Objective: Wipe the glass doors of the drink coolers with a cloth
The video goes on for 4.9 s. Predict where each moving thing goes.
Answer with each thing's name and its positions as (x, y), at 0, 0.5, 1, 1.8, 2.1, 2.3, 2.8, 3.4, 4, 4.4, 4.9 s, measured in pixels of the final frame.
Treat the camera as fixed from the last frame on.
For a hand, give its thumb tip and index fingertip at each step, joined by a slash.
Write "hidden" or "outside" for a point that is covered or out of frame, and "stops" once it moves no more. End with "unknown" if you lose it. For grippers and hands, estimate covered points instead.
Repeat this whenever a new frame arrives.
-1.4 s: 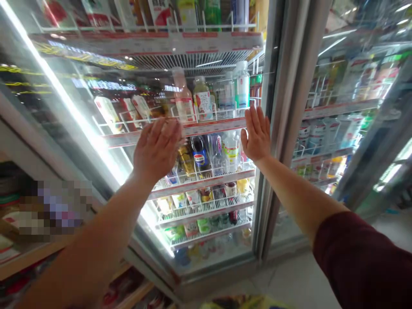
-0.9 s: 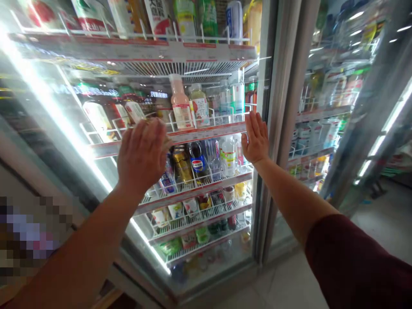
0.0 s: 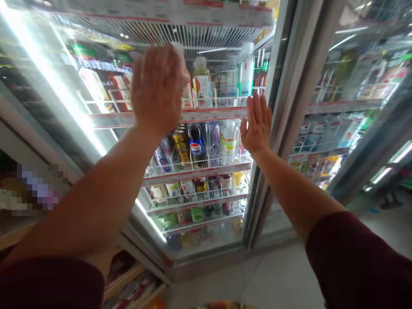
crumpled beige patterned cloth: (167, 69) (151, 86) (151, 99) (121, 102) (156, 124) (142, 119) (174, 147) (174, 143) (144, 116) (164, 120) (150, 138)
left hand: (180, 94)/(175, 63) (173, 110)/(167, 81) (178, 123)/(170, 97) (155, 126)/(137, 97) (170, 137)/(168, 117) (164, 135)/(160, 115) (173, 151)/(173, 134) (177, 149)/(189, 138) (168, 135)/(164, 110) (180, 138)/(181, 119) (170, 150)/(161, 128)

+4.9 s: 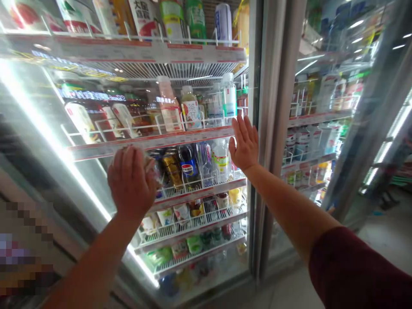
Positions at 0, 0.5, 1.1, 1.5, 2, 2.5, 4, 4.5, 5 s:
crumpled beige patterned cloth: (138, 166) (140, 177) (185, 197) (158, 178) (158, 198) (186, 203) (163, 169) (142, 183) (116, 207)
left hand: (160, 174)/(149, 154) (158, 186)/(148, 168) (183, 200)/(192, 186) (170, 187)/(168, 169) (163, 203)/(164, 189) (180, 203)/(191, 191) (175, 181)/(176, 163) (158, 194)/(155, 177) (140, 210)/(131, 194)

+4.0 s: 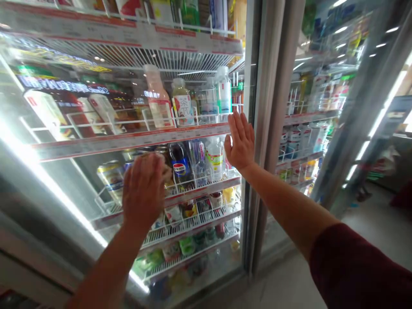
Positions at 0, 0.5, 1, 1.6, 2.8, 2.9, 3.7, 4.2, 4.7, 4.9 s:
crumpled beige patterned cloth: (151, 170) (126, 187) (95, 215) (169, 220) (188, 157) (198, 162) (139, 110) (108, 141) (148, 177) (159, 188)
left hand: (165, 182)/(166, 164) (146, 197)/(142, 179) (125, 216)/(113, 199) (174, 228)/(183, 214) (197, 174)/(203, 156) (204, 174)/(213, 157) (163, 132)/(153, 105) (139, 158)/(125, 133) unknown

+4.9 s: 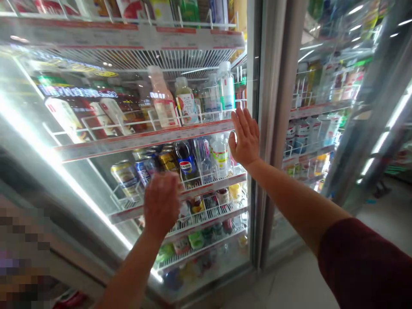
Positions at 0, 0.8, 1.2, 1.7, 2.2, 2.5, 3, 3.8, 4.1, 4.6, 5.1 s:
crumpled beige patterned cloth: (167, 185) (173, 189) (173, 168) (201, 154) (199, 171) (197, 165) (212, 122) (212, 130) (213, 118) (219, 112) (231, 103)
left hand: (163, 192)/(167, 177) (180, 197)/(184, 180) (188, 180)/(190, 162) (208, 162)/(202, 140) (156, 178)/(149, 152) (146, 174)/(134, 149) (143, 173)/(133, 150) (143, 173)/(134, 150) (142, 172)/(134, 151) (142, 172)/(133, 150) (139, 172)/(131, 151)
right hand: (232, 134)/(230, 111) (233, 132)/(229, 114) (234, 133)/(229, 114) (212, 162)/(199, 142) (206, 178)/(189, 176) (201, 170)/(188, 163) (211, 132)/(195, 122) (210, 134)/(196, 122) (213, 122)/(198, 109) (219, 123)/(205, 106) (231, 118)/(221, 98)

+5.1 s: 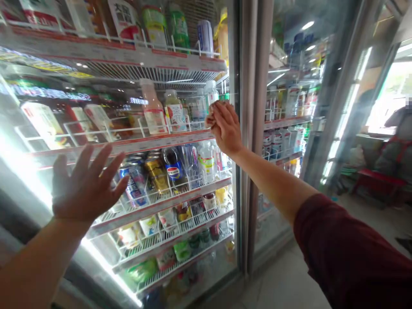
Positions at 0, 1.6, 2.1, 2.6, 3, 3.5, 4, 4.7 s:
crumpled beige patterned cloth: (218, 115) (201, 164) (276, 116) (302, 114) (312, 103) (301, 95) (305, 99) (295, 103)
right hand: (217, 128)/(208, 111) (201, 172)/(192, 170) (274, 122)/(270, 111) (296, 120)/(298, 108) (308, 107)/(308, 96) (297, 99)/(300, 84) (302, 105)/(304, 92) (296, 108)/(291, 98)

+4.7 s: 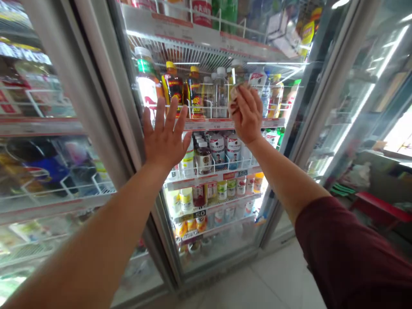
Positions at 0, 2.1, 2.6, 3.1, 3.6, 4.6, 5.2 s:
crumpled beige patterned cloth: (240, 100) hidden (244, 114) (237, 133) (236, 127) (252, 99) (237, 130)

